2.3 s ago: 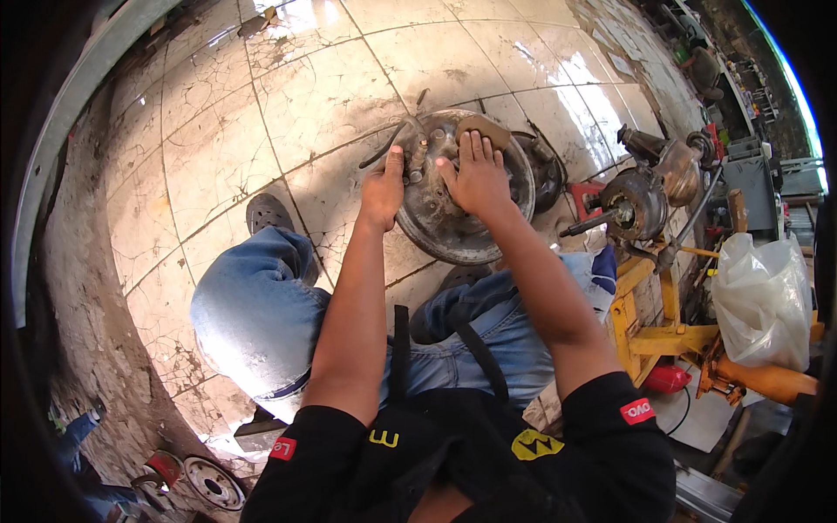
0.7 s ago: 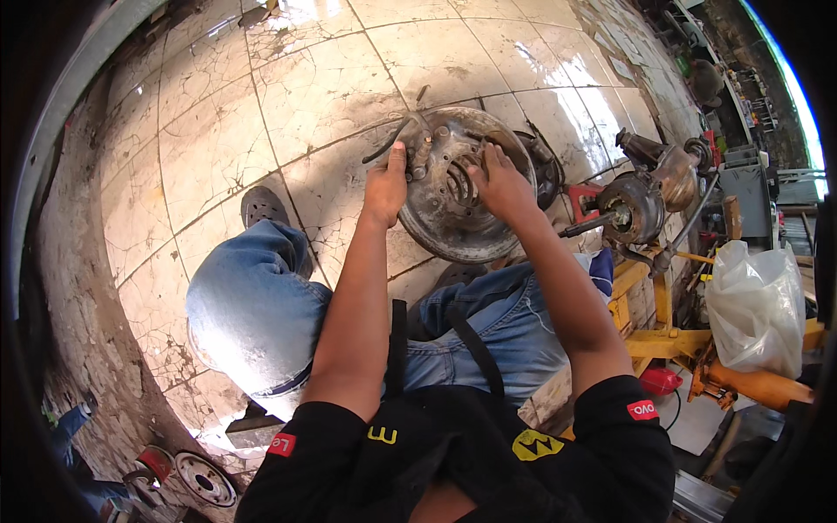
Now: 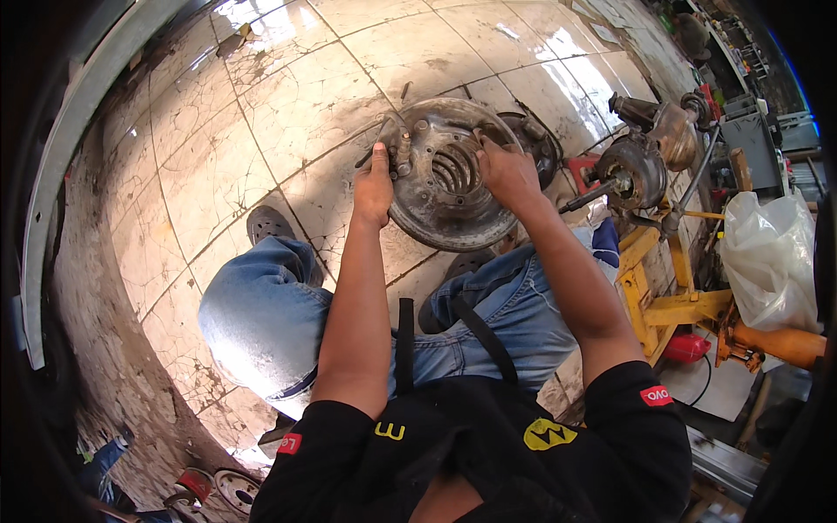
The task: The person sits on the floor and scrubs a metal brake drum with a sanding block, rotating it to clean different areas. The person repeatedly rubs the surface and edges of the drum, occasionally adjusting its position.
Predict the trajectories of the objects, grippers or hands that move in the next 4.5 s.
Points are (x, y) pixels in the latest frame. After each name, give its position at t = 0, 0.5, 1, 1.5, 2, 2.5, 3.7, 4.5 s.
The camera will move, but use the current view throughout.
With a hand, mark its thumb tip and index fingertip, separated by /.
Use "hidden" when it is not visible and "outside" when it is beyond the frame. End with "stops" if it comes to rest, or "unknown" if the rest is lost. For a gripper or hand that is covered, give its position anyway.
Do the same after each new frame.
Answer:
brown sanding pad: (489, 144) (450, 196) (448, 180) (437, 163) (433, 152) (430, 137) (440, 141) (437, 139)
right hand: (482, 157)/(489, 138) (445, 228)/(441, 193) (433, 227)/(442, 187) (425, 208)/(430, 165) (414, 197)/(419, 158) (413, 168)/(419, 130) (430, 178)/(434, 158) (416, 176)/(425, 136)

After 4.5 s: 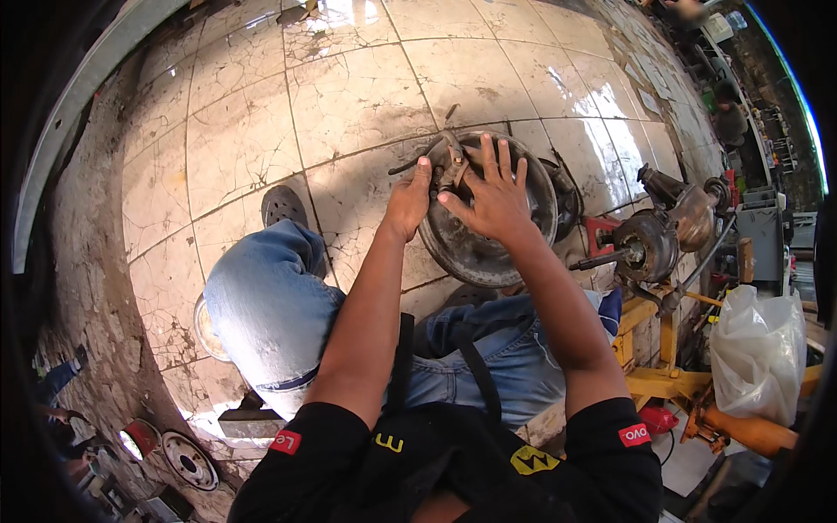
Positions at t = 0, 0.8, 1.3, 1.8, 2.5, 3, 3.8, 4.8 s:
brown sanding pad: (473, 170) (473, 177) (473, 182) (473, 179) (464, 198) (469, 198) (474, 199) (523, 176)

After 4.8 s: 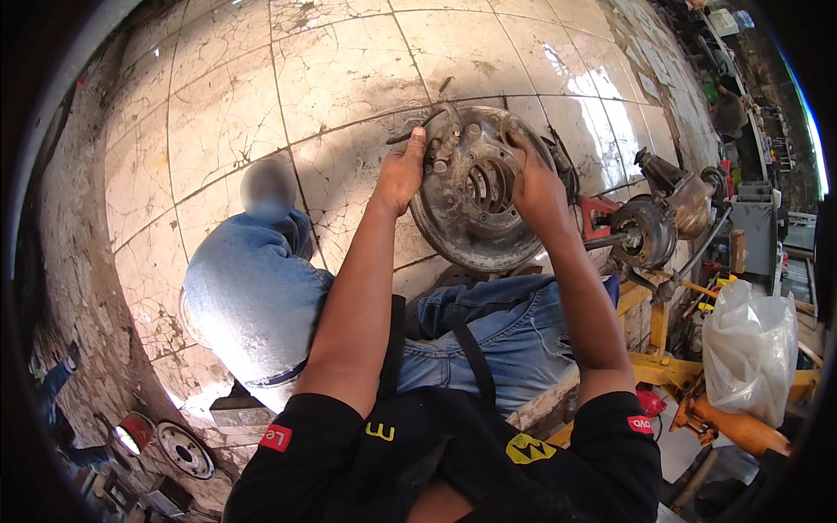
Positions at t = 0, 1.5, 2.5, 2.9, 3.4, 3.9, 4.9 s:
brown sanding pad: (522, 154) (474, 161) (471, 157) (465, 154) (467, 156) (471, 159) (481, 173)
right hand: (517, 174)/(508, 134) (466, 187)/(472, 152) (456, 179)/(468, 143) (456, 162)/(462, 143) (466, 169)/(467, 145) (466, 167)/(467, 145) (482, 184)/(478, 160)

